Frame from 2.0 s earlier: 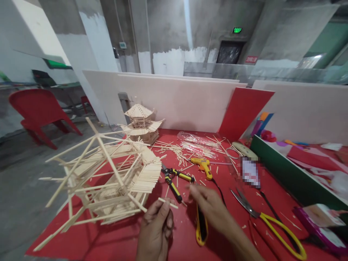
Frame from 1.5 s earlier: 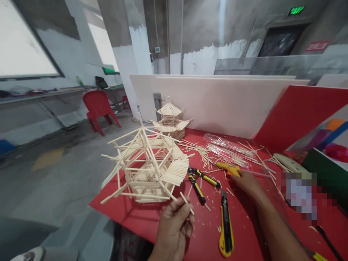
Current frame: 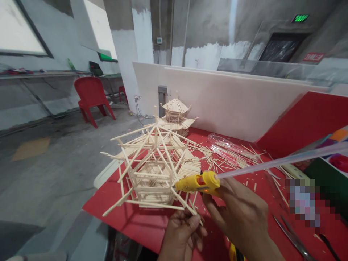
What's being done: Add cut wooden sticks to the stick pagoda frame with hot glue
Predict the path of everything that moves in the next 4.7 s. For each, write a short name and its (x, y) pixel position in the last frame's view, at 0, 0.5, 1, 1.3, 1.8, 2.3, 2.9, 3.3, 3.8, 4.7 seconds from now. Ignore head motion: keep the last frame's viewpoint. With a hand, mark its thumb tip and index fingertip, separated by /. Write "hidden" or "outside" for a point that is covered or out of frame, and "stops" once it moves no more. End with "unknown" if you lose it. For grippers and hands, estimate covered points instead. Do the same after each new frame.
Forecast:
yellow hot glue gun: (201, 183) (201, 184) (201, 184) (202, 185) (203, 185) (228, 196) (226, 194) (238, 185) (258, 196) (261, 193)
short wooden stick: (196, 213) (197, 212) (196, 212) (195, 211) (196, 210) (195, 210) (195, 210) (195, 210) (195, 210) (189, 193)
left hand: (200, 216)/(197, 215) (200, 217)/(196, 215) (199, 216)/(196, 215) (200, 216)/(196, 215) (200, 215)/(195, 214) (199, 214)/(193, 215) (199, 213)/(194, 214) (200, 213)/(194, 212) (202, 213)/(194, 217) (183, 208)/(178, 209)
right hand: (211, 190)/(208, 185) (212, 190)/(210, 186) (211, 190)/(211, 188) (211, 190)/(213, 190) (212, 190)/(212, 189) (230, 204)/(233, 202) (230, 203)/(232, 203) (234, 196)/(246, 203) (258, 202)/(259, 197) (204, 201)/(199, 200)

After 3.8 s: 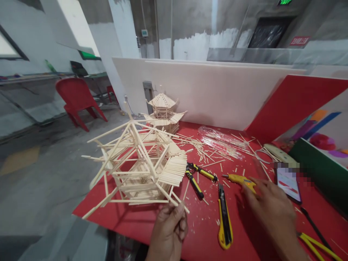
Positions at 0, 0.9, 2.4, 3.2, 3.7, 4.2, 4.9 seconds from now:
short wooden stick: (181, 202) (170, 188) (170, 184) (167, 184) stops
left hand: (185, 205)/(181, 209) (168, 202)/(164, 204) (165, 199)/(165, 193) (166, 199)/(164, 191) (166, 199)/(164, 192) stops
right hand: (242, 187)/(244, 182) (185, 194)/(179, 193) (181, 189)/(180, 185) (180, 194)/(174, 188) stops

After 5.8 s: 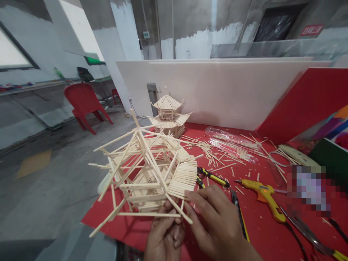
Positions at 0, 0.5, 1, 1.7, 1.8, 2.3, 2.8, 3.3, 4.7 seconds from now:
short wooden stick: (178, 195) (178, 196) (178, 195) (178, 195) (178, 195) (159, 205) stops
left hand: (177, 213)/(173, 205) (176, 213)/(173, 205) (177, 214)/(173, 205) (178, 215)/(173, 206) (178, 215)/(173, 206) (182, 218)/(176, 220) (220, 222)/(212, 213) (195, 215)/(189, 204) (174, 228)/(179, 221)
right hand: (191, 206)/(185, 194) (197, 207)/(190, 198) (197, 207)/(190, 198) (197, 208)/(191, 198) (198, 208)/(190, 199) (208, 213)/(203, 199) (230, 223)/(222, 219) (226, 204)/(220, 202) (201, 223)/(195, 213)

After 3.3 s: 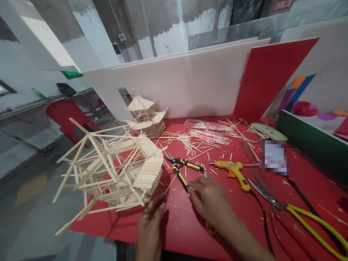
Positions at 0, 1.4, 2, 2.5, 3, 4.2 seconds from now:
short wooden stick: hidden hidden (192, 196) (189, 194) (186, 195) (132, 236)
left hand: (165, 203)/(162, 195) (148, 219)/(153, 212) (159, 219)/(164, 210) (186, 194)/(185, 182) (189, 195)/(192, 203) (133, 229)/(141, 228)
right hand: (193, 188)/(190, 187) (166, 208)/(163, 202) (165, 236)/(154, 223) (198, 194)/(196, 193) (198, 199)/(193, 201) (150, 240)/(139, 246)

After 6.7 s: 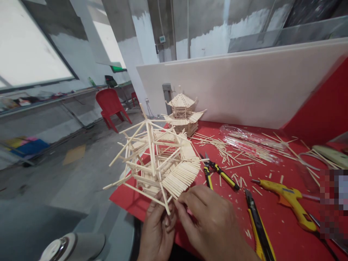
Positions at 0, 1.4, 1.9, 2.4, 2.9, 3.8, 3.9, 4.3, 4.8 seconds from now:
short wooden stick: (171, 193) (212, 243) (219, 206) (213, 201) (227, 201) (244, 211) (244, 211) hidden hidden
scissors with red and yellow handles: (336, 240) (336, 240) (336, 240) (336, 240) (336, 240) outside outside (242, 231) (245, 236)
left hand: (169, 197)/(166, 197) (215, 242)/(213, 228) (224, 207)/(221, 208) (215, 201)/(215, 205) (230, 206)/(226, 204) (248, 215)/(244, 215) (247, 214)/(244, 217) (230, 221)/(230, 227) (233, 223)/(232, 233)
right hand: (183, 203)/(181, 206) (226, 244)/(222, 252) (240, 185)/(234, 181) (206, 182)/(220, 165) (275, 228)/(274, 217) outside outside outside/(247, 229) outside/(251, 239)

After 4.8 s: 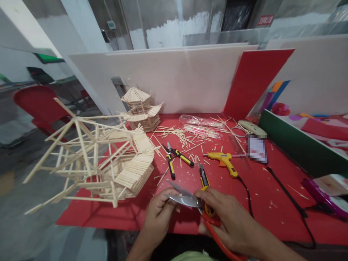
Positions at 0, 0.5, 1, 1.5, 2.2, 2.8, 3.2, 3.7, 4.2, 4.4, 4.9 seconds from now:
yellow hot glue gun: (223, 159) (223, 159) (223, 159) (223, 159) (223, 159) (223, 159) (223, 159) (222, 158) (195, 162) (172, 165) (139, 166)
short wooden stick: hidden hidden hidden hidden (157, 205) (142, 225) (158, 196) (176, 189) (148, 208) (136, 212) (129, 208)
scissors with red and yellow handles: (196, 202) (198, 204) (199, 202) (196, 204) (178, 200) (175, 195) stops
left hand: (178, 195)/(180, 204) (180, 198)/(183, 202) (178, 194)/(179, 206) (179, 197)/(181, 210) (155, 203)/(155, 208) (139, 217)/(146, 224) (161, 196)/(164, 194) (180, 188)/(177, 188) (152, 208)/(152, 211) (138, 214)/(142, 216) (133, 215)/(137, 215)
right hand: (200, 225)/(195, 202) (198, 225)/(193, 201) (200, 223)/(197, 204) (199, 225)/(194, 204) (184, 211)/(181, 194) (152, 224)/(143, 225) (173, 208)/(167, 203) (228, 167)/(228, 165) unknown

